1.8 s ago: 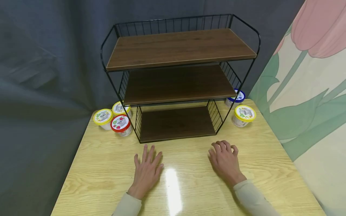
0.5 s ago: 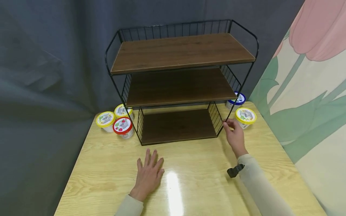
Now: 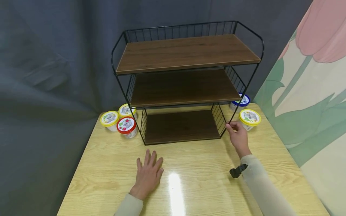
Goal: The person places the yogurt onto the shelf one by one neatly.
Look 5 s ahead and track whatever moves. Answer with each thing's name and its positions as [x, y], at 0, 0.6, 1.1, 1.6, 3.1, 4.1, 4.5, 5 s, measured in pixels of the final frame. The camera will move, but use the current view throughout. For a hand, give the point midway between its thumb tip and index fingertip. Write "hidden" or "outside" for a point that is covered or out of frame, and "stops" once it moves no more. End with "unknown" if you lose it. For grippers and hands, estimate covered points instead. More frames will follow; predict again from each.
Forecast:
yogurt tub with red lid: [128, 127] [128, 127] [128, 127] [128, 127] [126, 129] [127, 130] [125, 133] [125, 136]
left hand: [166, 163] [149, 154] [133, 142] [126, 133] [125, 130] [127, 129] [126, 131] [126, 135]

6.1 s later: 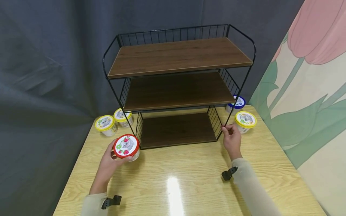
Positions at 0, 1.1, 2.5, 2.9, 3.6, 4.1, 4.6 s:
yogurt tub with red lid: [127, 148] [143, 139] [146, 119] [148, 112] [148, 102] [157, 98] [172, 96]
left hand: [128, 147] [143, 139] [145, 115] [145, 108] [146, 97] [155, 93] [171, 90]

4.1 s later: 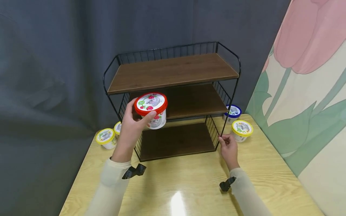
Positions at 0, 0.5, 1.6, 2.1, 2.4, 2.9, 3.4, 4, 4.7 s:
yogurt tub with red lid: [152, 109] [166, 106] [180, 101] [188, 99] [192, 98] [202, 97] [205, 97] stops
left hand: [151, 104] [165, 101] [178, 94] [187, 92] [191, 90] [200, 90] [202, 90] [194, 94] [168, 146]

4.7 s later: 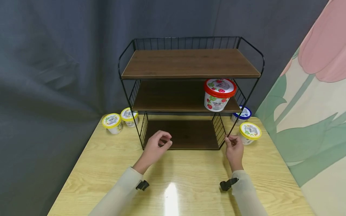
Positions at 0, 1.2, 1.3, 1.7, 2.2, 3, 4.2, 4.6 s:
yogurt tub with yellow lid: [113, 123] [113, 123] [113, 123] [113, 123] [113, 122] [113, 121] [121, 129] [123, 129]
left hand: [175, 140] [118, 136] [116, 135] [115, 129] [115, 126] [114, 123] [120, 128] [121, 128]

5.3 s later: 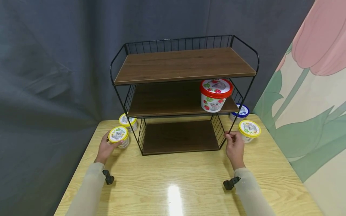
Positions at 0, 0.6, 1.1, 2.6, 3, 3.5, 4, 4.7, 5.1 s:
yogurt tub with yellow lid: [119, 137] [121, 140] [123, 145] [132, 162] [136, 154] [143, 142] [149, 129] [157, 111] [157, 106]
left hand: [120, 135] [121, 139] [123, 145] [132, 163] [136, 155] [144, 142] [149, 129] [157, 108] [156, 103]

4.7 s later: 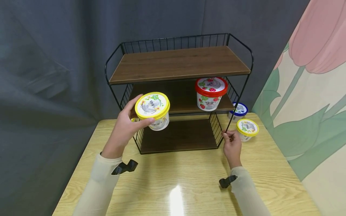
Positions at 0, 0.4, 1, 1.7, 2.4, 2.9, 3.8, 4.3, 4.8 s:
yogurt tub with yellow lid: [154, 110] [153, 105] [158, 100] [165, 96] [171, 94] stops
left hand: [152, 107] [151, 102] [156, 95] [162, 89] [168, 88] [154, 93] [120, 131] [121, 130] [124, 127]

